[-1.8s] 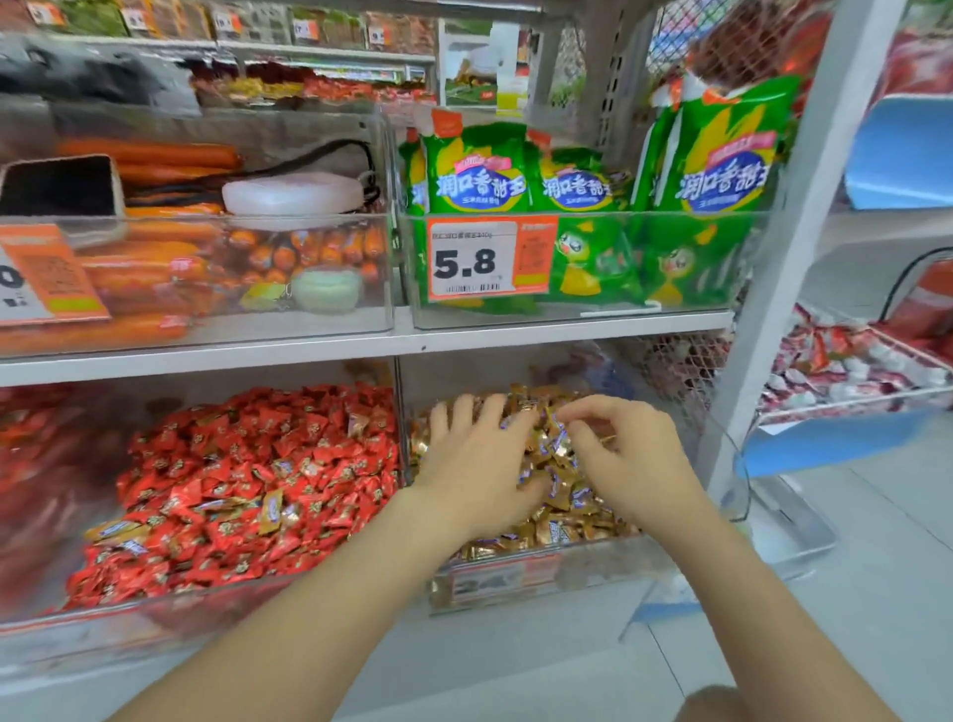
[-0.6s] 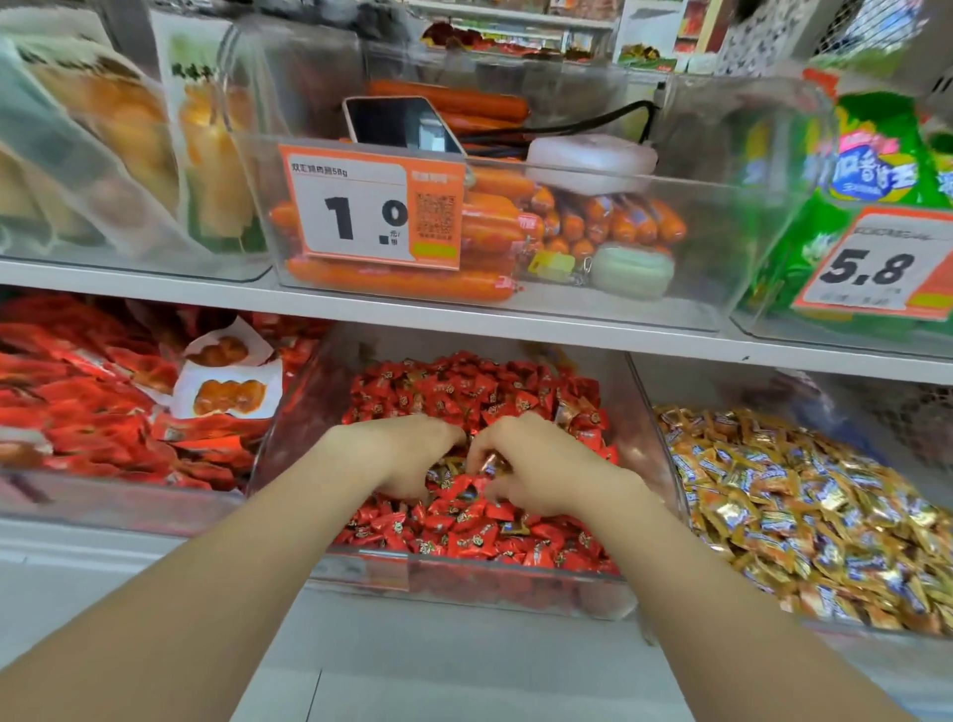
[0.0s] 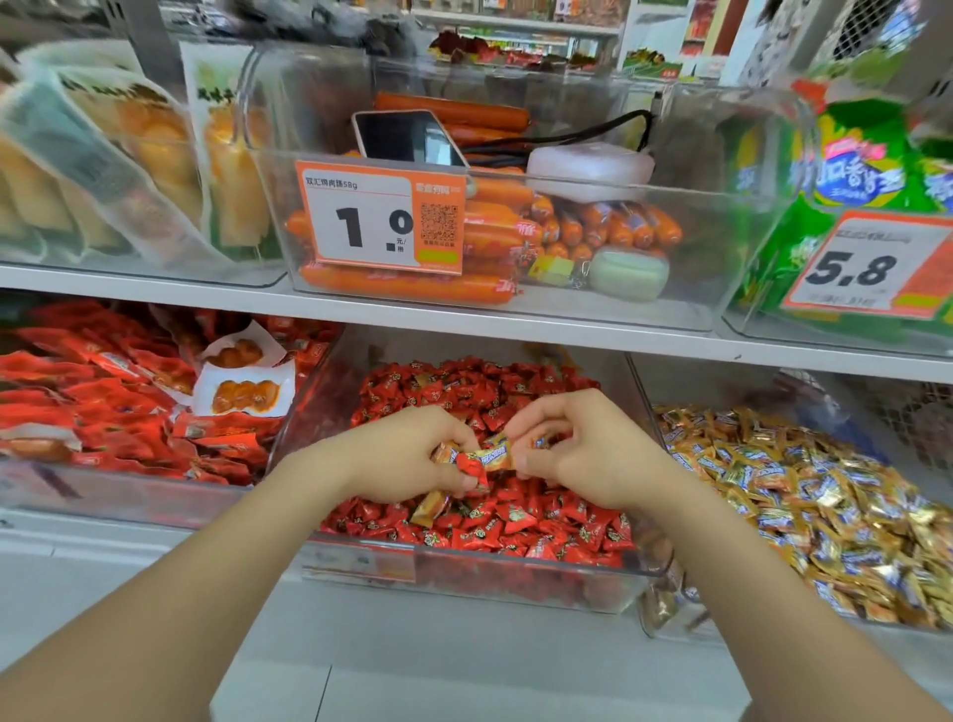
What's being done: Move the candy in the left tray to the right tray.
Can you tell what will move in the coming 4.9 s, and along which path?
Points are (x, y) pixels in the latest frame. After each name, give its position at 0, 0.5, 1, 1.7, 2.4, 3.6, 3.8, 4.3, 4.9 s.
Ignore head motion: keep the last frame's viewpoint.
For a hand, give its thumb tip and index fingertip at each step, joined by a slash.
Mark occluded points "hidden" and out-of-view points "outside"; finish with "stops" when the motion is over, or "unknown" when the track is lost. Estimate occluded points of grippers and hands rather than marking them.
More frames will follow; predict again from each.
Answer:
bunch of gold-wrapped candies: (448, 454) (437, 477) (419, 498) (430, 476) (438, 459) (446, 452) (426, 449) (420, 458) (413, 469)
bunch of gold-wrapped candies: (496, 456) (512, 497) (491, 499) (512, 456) hidden (552, 425) (500, 438) (497, 433) (494, 427)
left hand: (479, 483)/(473, 482) (465, 500)/(466, 500) (464, 540)/(451, 546) (429, 435)/(431, 443) (434, 465)/(432, 458) (452, 423)/(426, 441) (439, 438)/(419, 445) (433, 425)/(390, 452) (408, 466)/(401, 464)
right hand: (514, 458)/(510, 442) (495, 472)/(482, 487) (487, 515)/(483, 515) (529, 434)/(494, 468) (525, 441)/(495, 464) (536, 418)/(520, 433) (509, 430)/(498, 431) (491, 457)/(507, 430) (477, 436)/(486, 423)

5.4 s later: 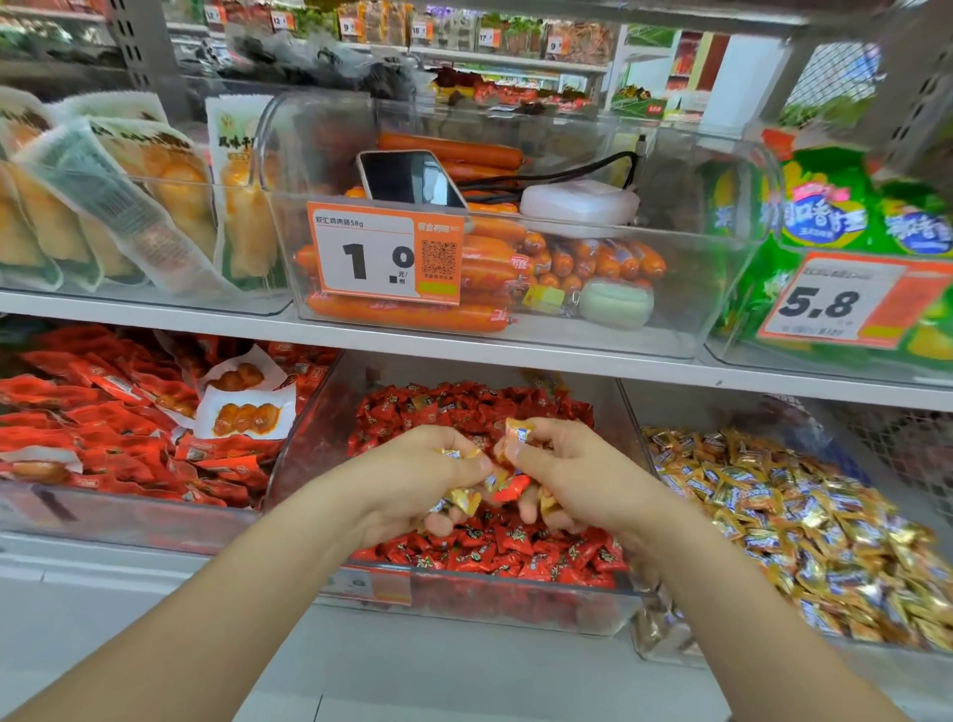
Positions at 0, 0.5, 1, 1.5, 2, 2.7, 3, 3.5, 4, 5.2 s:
bunch of gold-wrapped candies: (462, 496) (536, 489) (738, 468) hidden hidden hidden hidden hidden hidden hidden
bunch of gold-wrapped candies: (520, 438) (596, 448) hidden hidden hidden hidden hidden hidden hidden hidden
handful of red-wrapped candies: hidden hidden hidden hidden (475, 517) (447, 509) (463, 479) hidden hidden hidden
bunch of gold-wrapped candies: hidden hidden hidden hidden hidden hidden hidden hidden (469, 482) (501, 498)
left hand: (490, 465)/(483, 472) (552, 465)/(551, 478) (764, 467)/(764, 465) (803, 529)/(782, 503) (435, 532)/(412, 522) (437, 569)/(433, 484) (448, 548)/(456, 446) (353, 488)/(413, 452) (376, 500)/(387, 487) (444, 494)/(443, 491)
right hand: (506, 438)/(505, 455) (588, 454)/(595, 452) (744, 499)/(758, 462) (861, 501)/(834, 495) (511, 527)/(510, 509) (461, 574)/(456, 464) (488, 515)/(477, 441) (536, 481)/(488, 455) (457, 496)/(456, 482) (501, 509)/(478, 501)

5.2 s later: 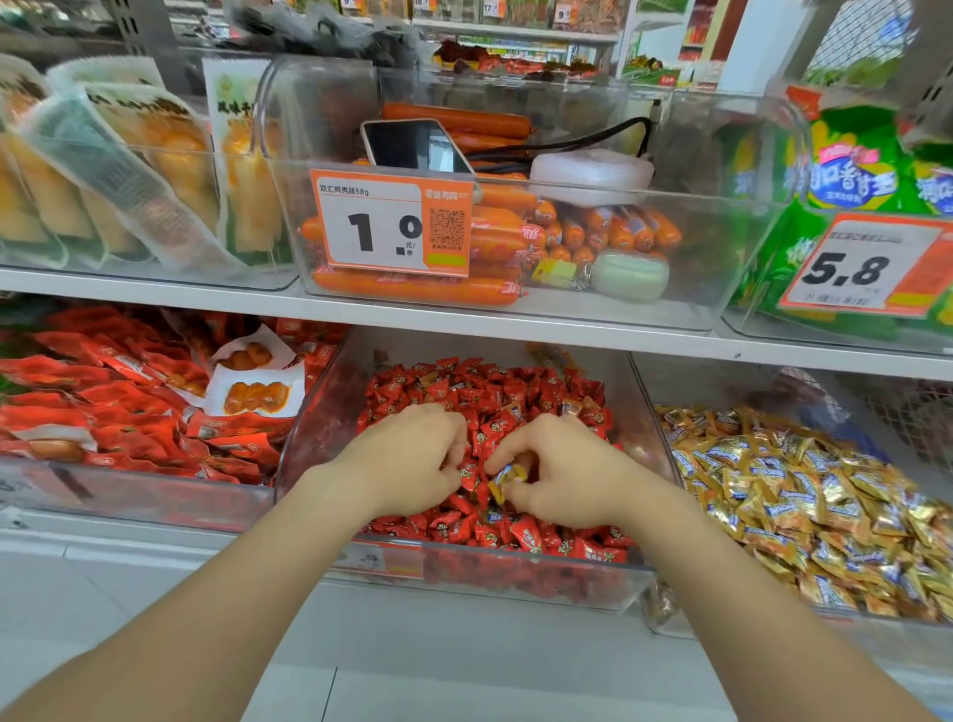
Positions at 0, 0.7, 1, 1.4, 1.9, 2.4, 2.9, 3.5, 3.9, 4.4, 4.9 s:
bunch of gold-wrapped candies: (512, 475) (528, 456) (535, 449) (543, 438) hidden hidden hidden hidden hidden hidden hidden
left hand: (455, 471)/(453, 468) (450, 481)/(473, 471) (480, 488)/(483, 465) (451, 486)/(453, 496) (468, 497)/(462, 496) (478, 506)/(476, 494) (465, 415)/(435, 452) (478, 479)/(496, 493) (466, 479)/(452, 466) (493, 512)/(487, 488) (468, 501)/(465, 481)
right hand: (512, 486)/(488, 478) (572, 424)/(532, 430) (509, 481)/(517, 480) (530, 436)/(536, 459) (502, 499)/(508, 499) (507, 489)/(521, 488) (545, 433)/(568, 443) (531, 434)/(522, 451) (538, 445)/(533, 460) (495, 487)/(516, 486) (494, 522)/(499, 514)

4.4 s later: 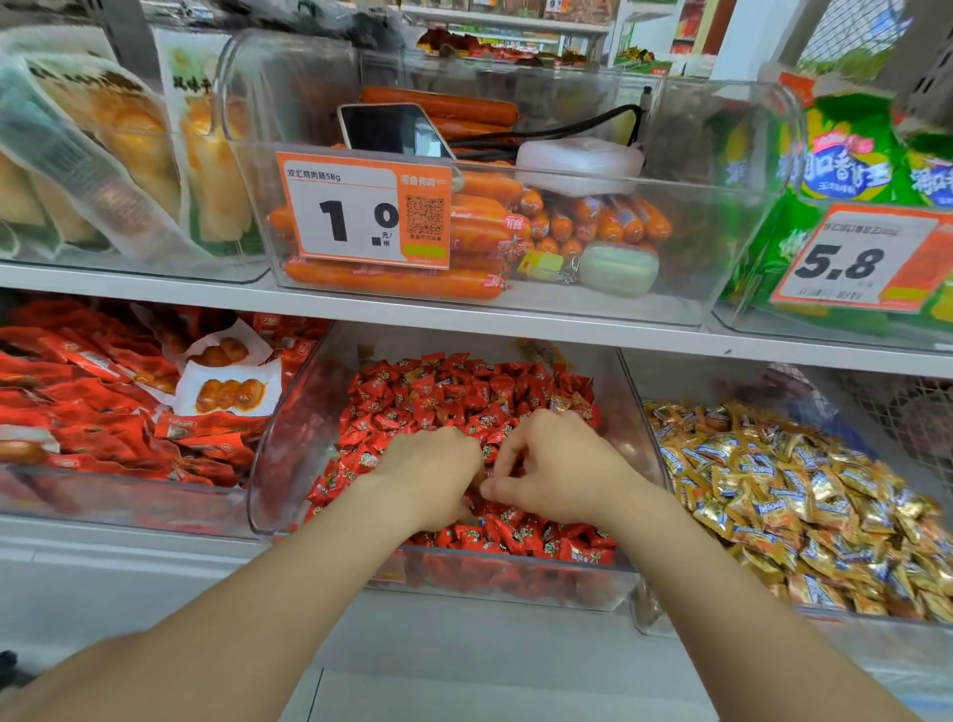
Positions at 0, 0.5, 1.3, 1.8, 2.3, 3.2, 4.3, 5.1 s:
bunch of gold-wrapped candies: hidden hidden (532, 453) (531, 451) hidden hidden (530, 427) hidden
left hand: (479, 512)/(473, 487) (454, 500)/(452, 480) (437, 441)/(426, 458) (468, 475)/(440, 487) (417, 491)/(436, 453) (402, 442)/(393, 449) (485, 426)/(478, 445) (818, 443)/(792, 435)
right hand: (481, 486)/(502, 485) (480, 521)/(486, 513) (493, 465)/(516, 469) (501, 449)/(529, 480) (445, 473)/(456, 458) (466, 439)/(452, 456) (539, 410)/(535, 449) (862, 442)/(829, 424)

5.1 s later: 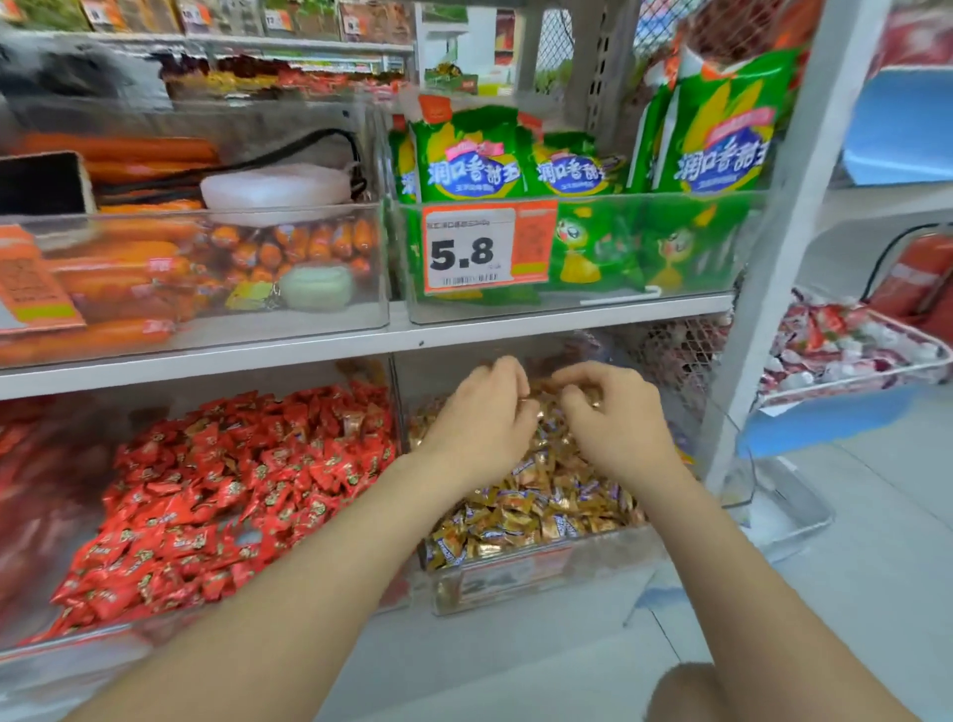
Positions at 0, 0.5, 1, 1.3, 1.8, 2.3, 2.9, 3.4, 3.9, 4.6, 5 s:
handful of red and gold candies: hidden hidden hidden hidden hidden (237, 451) (228, 478) hidden hidden hidden hidden
bunch of gold-wrapped candies: hidden hidden hidden hidden hidden hidden hidden (198, 524) (221, 521) (155, 520) (153, 516)
bunch of gold-wrapped candies: hidden hidden hidden hidden hidden hidden hidden (258, 482) (286, 483) hidden hidden
left hand: (536, 401)/(521, 398) (315, 441)/(323, 441) (206, 578)/(152, 530) (198, 581)/(195, 500) (176, 472)/(196, 441) (209, 423)/(193, 432) (195, 477)/(218, 476) (182, 539)/(215, 499) (218, 526)/(228, 499) (148, 556)/(205, 497) (129, 518)/(148, 511)
right hand: (574, 390)/(553, 381) (414, 422)/(386, 422) (239, 568)/(237, 508) (224, 574)/(234, 507) (277, 487)/(259, 473) (211, 502)/(250, 423) (241, 524)/(206, 452) (298, 482)/(251, 466) (270, 489)/(237, 469) (268, 445)/(263, 482) (236, 488)/(224, 514)

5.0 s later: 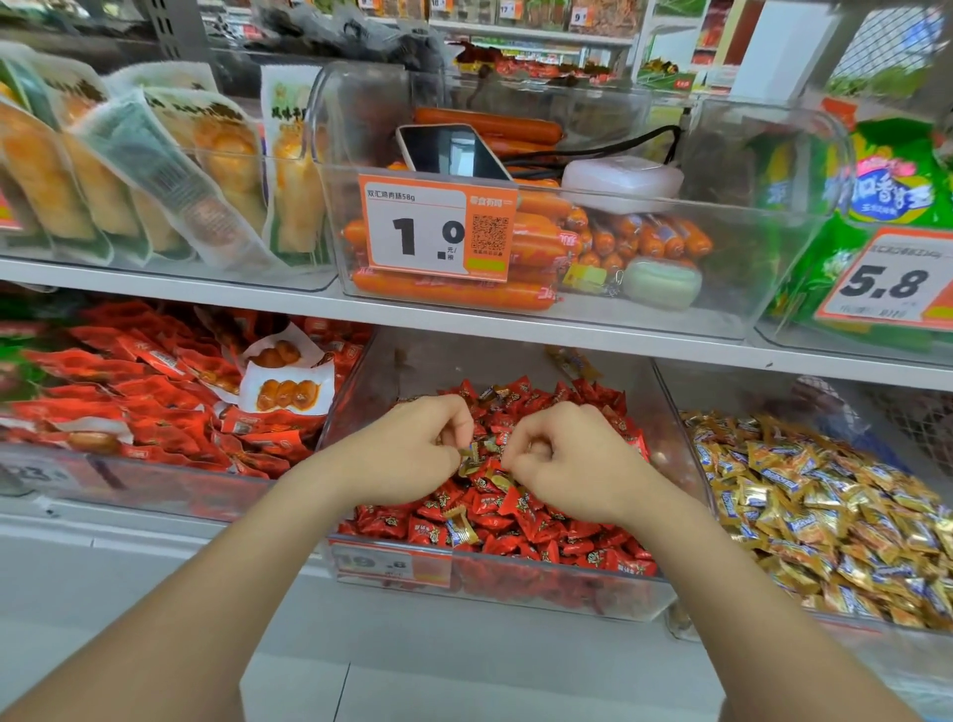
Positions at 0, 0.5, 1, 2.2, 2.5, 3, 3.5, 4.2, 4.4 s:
bunch of gold-wrapped candies: (466, 456) (468, 463) (470, 471) hidden hidden (452, 428) (459, 436) (469, 447) (471, 450)
bunch of gold-wrapped candies: hidden hidden hidden hidden (544, 414) (547, 415) (549, 417) (513, 448) (520, 431)
left hand: (445, 450)/(466, 450) (482, 549)/(459, 510) (481, 456)/(471, 480) (405, 459)/(412, 475) (439, 501)/(407, 485) (458, 434)/(414, 472) (460, 418)/(429, 447) (460, 437)/(449, 454) (453, 426)/(451, 448)
right hand: (530, 452)/(515, 472) (483, 484)/(484, 450) (535, 413)/(565, 455) (492, 464)/(507, 477) (516, 401)/(548, 444) (532, 413)/(533, 434) (527, 421)/(559, 440) (517, 452)/(495, 449) (503, 439)/(526, 447)

